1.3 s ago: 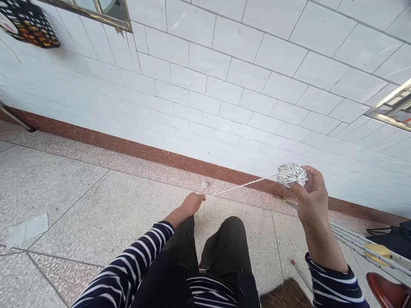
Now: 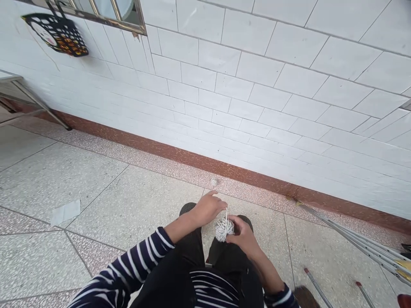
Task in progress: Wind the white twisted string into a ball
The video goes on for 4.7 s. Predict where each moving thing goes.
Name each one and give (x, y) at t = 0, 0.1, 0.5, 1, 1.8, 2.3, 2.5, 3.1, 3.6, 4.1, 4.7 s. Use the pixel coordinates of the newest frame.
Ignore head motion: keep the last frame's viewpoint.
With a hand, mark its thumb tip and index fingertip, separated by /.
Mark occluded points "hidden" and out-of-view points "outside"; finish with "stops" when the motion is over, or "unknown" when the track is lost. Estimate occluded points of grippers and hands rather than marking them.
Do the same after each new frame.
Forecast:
ball of white twisted string: (224, 229) (226, 235) (259, 221) (227, 249) (250, 242) (321, 265) (325, 263) (284, 232) (237, 221) (240, 220) (242, 220)
left hand: (226, 208)/(226, 214) (226, 216)/(224, 223) (223, 243)/(219, 252) (225, 234)/(220, 238) (219, 212)/(218, 218) (213, 193)/(214, 196) (214, 190)/(216, 191) (225, 189)/(224, 194) (235, 206)/(228, 213) (232, 212)/(230, 216) (235, 205)/(232, 211)
right hand: (228, 237)/(225, 219) (228, 246)/(226, 226) (261, 225)/(266, 212) (231, 256)/(227, 240) (259, 254)/(251, 222) (331, 254)/(311, 250) (334, 259)/(318, 251) (296, 239)/(287, 219) (242, 231)/(231, 213) (246, 228)/(235, 211) (245, 228)/(238, 213)

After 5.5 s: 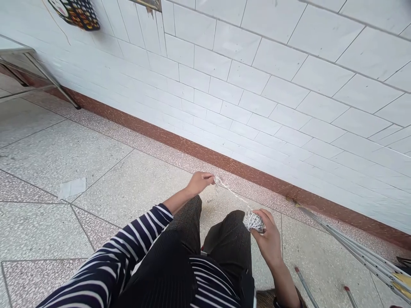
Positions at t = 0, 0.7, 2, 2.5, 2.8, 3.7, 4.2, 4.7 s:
ball of white twisted string: (254, 222) (231, 215) (272, 222) (302, 225) (276, 214) (257, 198) (231, 217) (234, 226)
left hand: (214, 179)/(215, 184) (228, 197)/(229, 199) (210, 175)/(209, 182) (199, 153)/(196, 159) (196, 156)/(196, 156) (227, 211)/(223, 218) (228, 206)/(227, 210) (225, 215)/(222, 221)
right hand: (255, 229)/(253, 215) (234, 225)/(230, 199) (269, 226)/(269, 216) (300, 228)/(301, 220) (282, 219)/(281, 201) (258, 199)/(261, 190) (232, 220)/(232, 206) (241, 229)/(240, 216)

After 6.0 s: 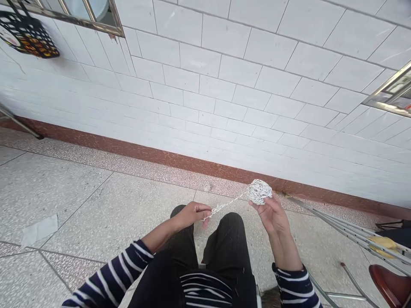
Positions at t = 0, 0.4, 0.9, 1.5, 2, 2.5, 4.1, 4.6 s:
ball of white twisted string: (259, 192) (260, 191) (271, 185) (248, 186) (241, 189) (262, 172) (224, 215) (222, 212)
left hand: (215, 215)/(211, 223) (218, 201)/(216, 209) (200, 204)/(194, 215) (215, 192)/(217, 183) (220, 188)/(218, 194) (215, 205)/(216, 209) (219, 197)/(218, 200) (217, 192)/(221, 196)
right hand: (263, 197)/(266, 190) (264, 194)/(266, 188) (273, 187)/(277, 180) (253, 187)/(253, 178) (246, 190)/(245, 182) (267, 174)/(270, 173) (226, 219)/(221, 206) (229, 220)/(225, 194)

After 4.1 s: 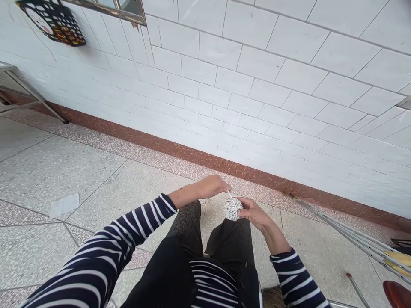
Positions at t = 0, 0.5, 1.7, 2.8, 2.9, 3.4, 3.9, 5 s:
ball of white twisted string: (232, 209) (232, 206) (235, 236) (224, 228) (223, 232) (226, 240) (236, 203) (223, 223)
left hand: (229, 191)/(227, 194) (226, 187)/(229, 191) (229, 217)/(224, 224) (222, 215)/(224, 216) (221, 217)/(223, 218) (216, 214)/(212, 217) (221, 197)/(219, 203) (225, 204)/(221, 207)
right hand: (235, 213)/(229, 200) (239, 214)/(235, 188) (240, 239)/(238, 220) (229, 230)/(226, 218) (228, 233)/(225, 221) (230, 247)/(228, 230) (241, 210)/(241, 190) (225, 225)/(224, 210)

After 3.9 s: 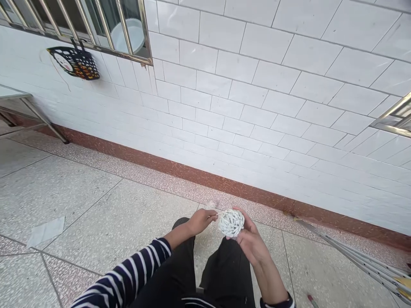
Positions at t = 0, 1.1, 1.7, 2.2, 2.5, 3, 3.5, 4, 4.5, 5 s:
ball of white twisted string: (231, 223) (219, 248) (233, 249) (261, 274) (286, 287) (292, 276) (304, 272) (332, 241) (304, 204) (270, 179)
left hand: (217, 218)/(216, 225) (221, 225)/(217, 229) (223, 232)/(220, 239) (222, 237)/(225, 236) (214, 218)/(216, 218) (197, 194)/(196, 200) (179, 185)/(181, 185) (188, 191)/(190, 192) (199, 203)/(203, 203) (234, 221)/(234, 216)
right hand: (235, 231)/(236, 210) (221, 249)/(220, 233) (237, 264)/(236, 232) (270, 292)/(259, 247) outside/(281, 255) (316, 293)/(289, 241) (326, 284)/(303, 245) (353, 252)/(348, 226) (318, 207)/(316, 186) (277, 190)/(271, 165)

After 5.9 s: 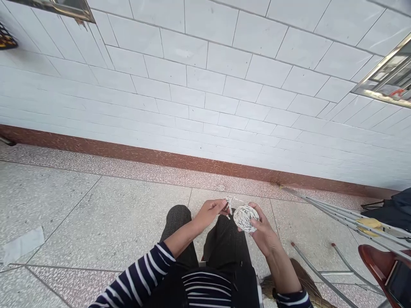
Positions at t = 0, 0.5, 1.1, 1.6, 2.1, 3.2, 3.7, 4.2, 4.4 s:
ball of white twisted string: (246, 218) (239, 217) (239, 219) (235, 215) (224, 216) (286, 195) (300, 199) (283, 187) (245, 182)
left hand: (228, 202)/(230, 212) (228, 210)/(231, 213) (221, 207)/(227, 207) (202, 190)/(203, 189) (218, 204)/(219, 208) (196, 194)/(195, 203) (163, 179)/(164, 184) (163, 179)/(159, 184) (199, 179)/(201, 174)
right hand: (248, 219)/(248, 207) (233, 214)/(233, 208) (234, 213)/(234, 213) (234, 207)/(233, 207) (219, 215)/(217, 212) (294, 185)/(294, 184) (307, 192)/(306, 189) (290, 176)/(289, 174) (255, 167)/(250, 166)

